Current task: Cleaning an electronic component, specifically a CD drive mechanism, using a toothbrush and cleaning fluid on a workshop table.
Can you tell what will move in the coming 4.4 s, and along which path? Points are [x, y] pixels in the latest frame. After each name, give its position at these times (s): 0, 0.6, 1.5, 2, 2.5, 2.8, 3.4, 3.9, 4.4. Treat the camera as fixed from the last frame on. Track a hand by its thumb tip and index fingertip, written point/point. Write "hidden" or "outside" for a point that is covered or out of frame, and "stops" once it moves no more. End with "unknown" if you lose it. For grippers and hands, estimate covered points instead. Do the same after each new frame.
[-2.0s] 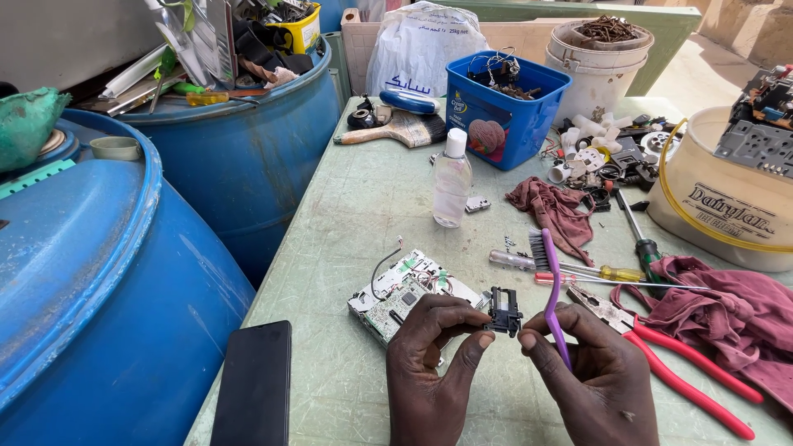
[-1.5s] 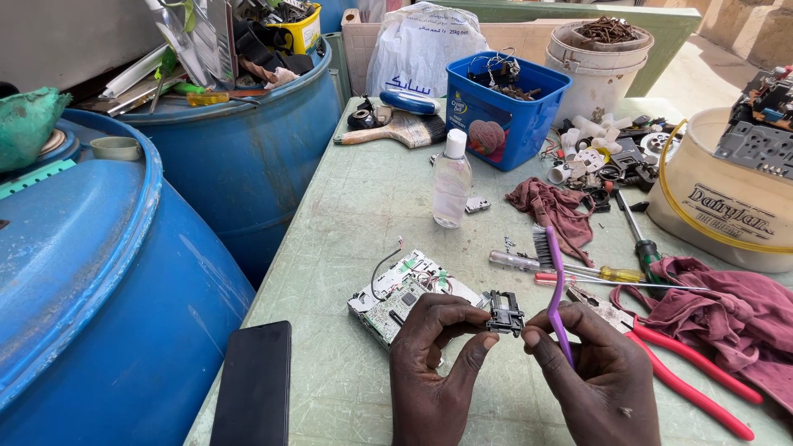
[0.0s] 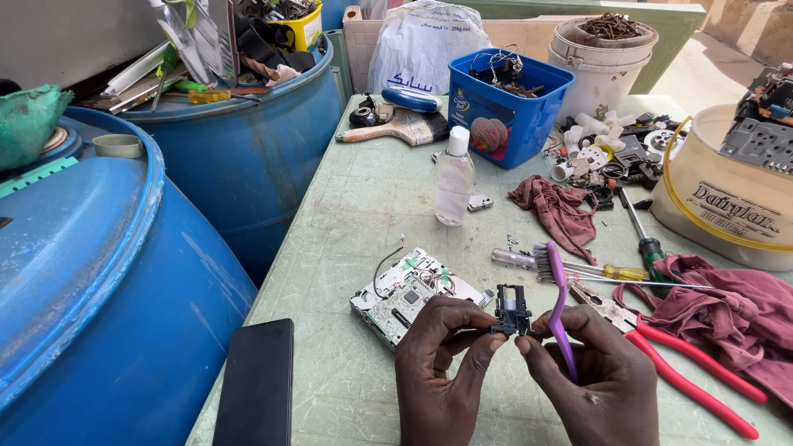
small black and silver laser pickup component: [512, 311] [511, 312] [518, 314] [520, 316] [527, 325] [518, 329] [525, 334] [531, 341] [529, 342]
purple toothbrush: [559, 310] [561, 309] [559, 316] [557, 319] [585, 298] [576, 308] [580, 307] [596, 304] [612, 305]
left hand: [500, 331]/[493, 324] [500, 331]/[493, 325] [498, 331]/[495, 323] [497, 331]/[494, 322] [510, 343]/[501, 307] [523, 344]/[511, 336] [520, 341]/[522, 327] [515, 341]/[525, 329] [520, 342]/[531, 331]
right hand: [520, 342]/[533, 335] [521, 342]/[534, 337] [522, 346]/[535, 334] [520, 350]/[536, 343] [542, 335]/[547, 303] [532, 342]/[539, 314] [549, 343]/[543, 326] [559, 347]/[555, 350] [541, 351]/[537, 333]

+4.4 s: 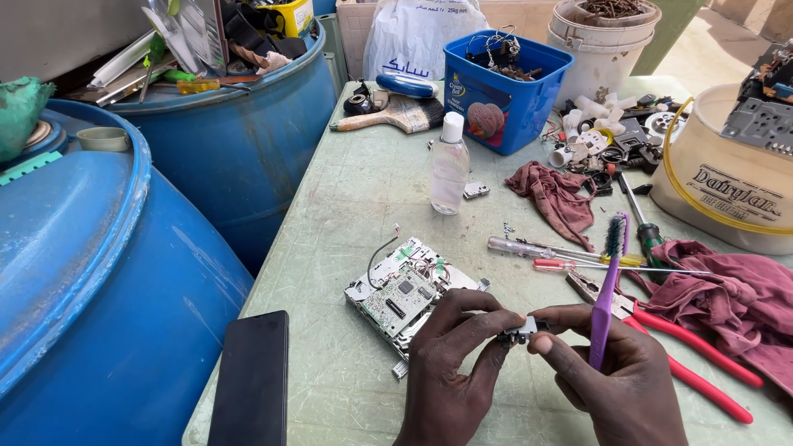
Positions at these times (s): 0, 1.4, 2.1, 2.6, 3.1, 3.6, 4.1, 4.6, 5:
small black and silver laser pickup component: [523, 330] [541, 328] [526, 313] [517, 325] [534, 320] [551, 315] [541, 315] stops
purple toothbrush: [607, 291] [623, 285] [618, 292] [605, 298] [611, 290] [584, 277] [560, 306] [514, 329] [536, 301]
left hand: [512, 330]/[523, 319] [531, 345]/[522, 309] [507, 324]/[504, 302] [490, 315]/[498, 301] [546, 358]/[526, 286] [444, 309]/[420, 244] [455, 354]/[370, 260] [460, 359]/[359, 270] [456, 364]/[364, 275]
right hand: [535, 338]/[532, 320] [556, 340]/[538, 326] [537, 340]/[535, 312] [527, 347]/[535, 301] [541, 336]/[548, 305] [557, 318]/[555, 299] [562, 333]/[563, 321] [533, 353]/[522, 334] [550, 330]/[545, 312]

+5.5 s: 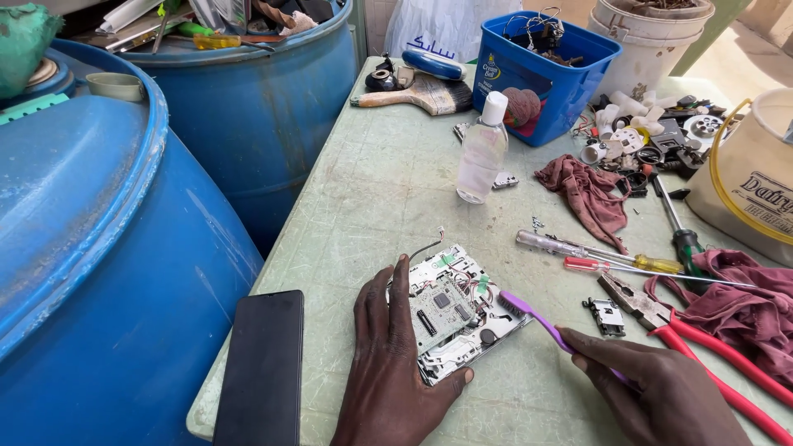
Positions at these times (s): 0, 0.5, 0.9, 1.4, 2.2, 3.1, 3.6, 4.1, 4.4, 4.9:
purple toothbrush: [554, 333] [553, 344] [552, 346] [555, 341] [552, 333] [516, 287] [524, 278] [505, 258] [491, 259] [507, 255]
left hand: [473, 372]/[403, 257] [474, 369]/[405, 261] [470, 372]/[404, 263] [468, 371]/[404, 264] [470, 372]/[405, 265] [468, 371]/[404, 265] [471, 372]/[402, 267] [472, 374]/[393, 266] [471, 379]/[372, 266] [471, 388]/[369, 279]
right hand: [591, 372]/[564, 334] [581, 379]/[556, 340] [577, 381]/[554, 343] [583, 376]/[560, 336] [574, 369]/[549, 329] [532, 301]/[510, 278] [547, 296]/[518, 274] [522, 266]/[487, 254] [504, 266]/[470, 257] [530, 267]/[500, 246]

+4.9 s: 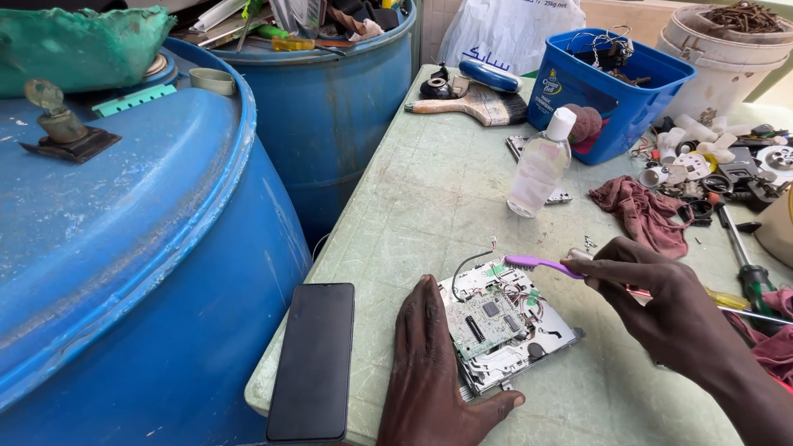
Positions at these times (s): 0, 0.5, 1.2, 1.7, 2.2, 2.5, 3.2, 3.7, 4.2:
purple toothbrush: [566, 269] [623, 338] [575, 361] [565, 360] [577, 344] [584, 331] [596, 351] [653, 348] [630, 363]
left hand: [519, 397]/[427, 278] [532, 392]/[441, 294] [521, 386]/[450, 299] [521, 387]/[449, 302] [518, 388]/[447, 301] [517, 386]/[447, 301] [518, 386]/[449, 300] [517, 383]/[442, 290] [517, 389]/[439, 280]
right hand: [590, 283]/[559, 259] [643, 367]/[626, 333] [614, 379]/[577, 356] [614, 364]/[567, 342] [619, 347]/[580, 332] [613, 345]/[574, 329] [626, 358]/[589, 339] [683, 377]/[652, 340] [665, 392]/[627, 356]

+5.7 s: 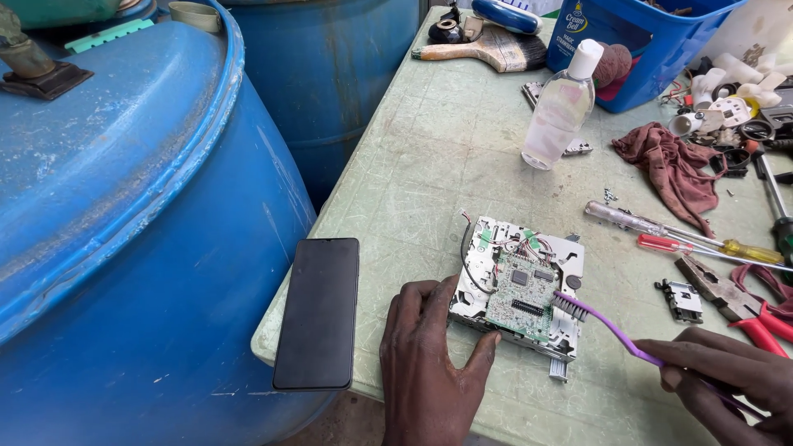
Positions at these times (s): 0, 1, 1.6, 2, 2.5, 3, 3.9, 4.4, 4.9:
purple toothbrush: [628, 344] [645, 334] [647, 322] [628, 358] [577, 279] [601, 342] [620, 357] [631, 357] [659, 334]
silver CD drive mechanism with circuit board: [520, 289] [539, 294] [537, 294] [536, 294] [502, 278] [518, 267] [562, 286] [554, 289] [549, 292]
left hand: [496, 334]/[459, 274] [492, 319]/[501, 300] [490, 335]/[467, 254] [465, 326]/[475, 258] [519, 383]/[499, 304] [494, 330]/[457, 257] [530, 299]/[524, 304] [526, 297]/[518, 304] [522, 297]/[516, 304]
right hand: [675, 368]/[631, 345] [667, 356]/[640, 330] [679, 345]/[648, 312] [608, 378]/[610, 336] [589, 297]/[563, 250] [587, 354]/[586, 318] [672, 375]/[636, 348] [662, 378]/[647, 354] [683, 350]/[682, 344]

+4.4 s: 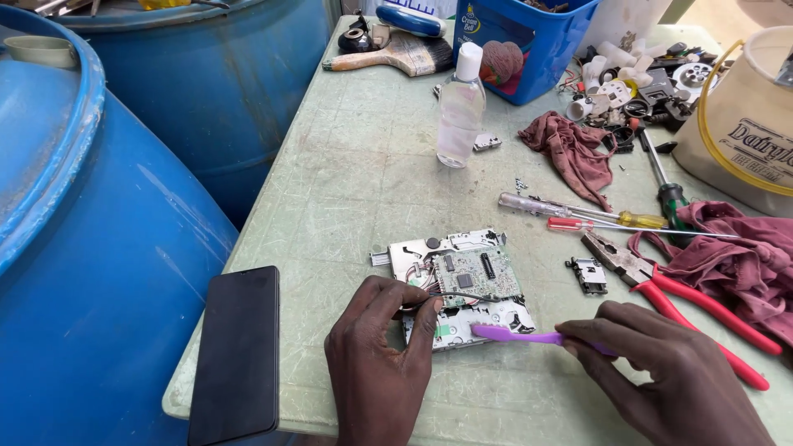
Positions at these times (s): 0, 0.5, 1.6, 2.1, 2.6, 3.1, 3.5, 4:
purple toothbrush: [545, 338] [567, 312] [553, 340] [548, 352] [520, 315] [578, 224] [565, 223] [506, 327]
silver CD drive mechanism with circuit board: [460, 289] [455, 293] [453, 292] [457, 296] [463, 286] [484, 274] [469, 268] [468, 262]
left hand: [435, 301]/[429, 310] [431, 301]/[427, 309] [421, 304]/[423, 306] [422, 305]/[426, 305] [424, 354]/[405, 295] [419, 306]/[417, 263] [406, 304]/[394, 247] [446, 315]/[423, 279]
right hand: [572, 353]/[558, 333] [587, 324]/[587, 317] [568, 356]/[560, 350] [567, 364]/[573, 354] [528, 337]/[524, 342] [576, 270]/[552, 274] [596, 251]/[551, 259] [545, 337]/[536, 303]

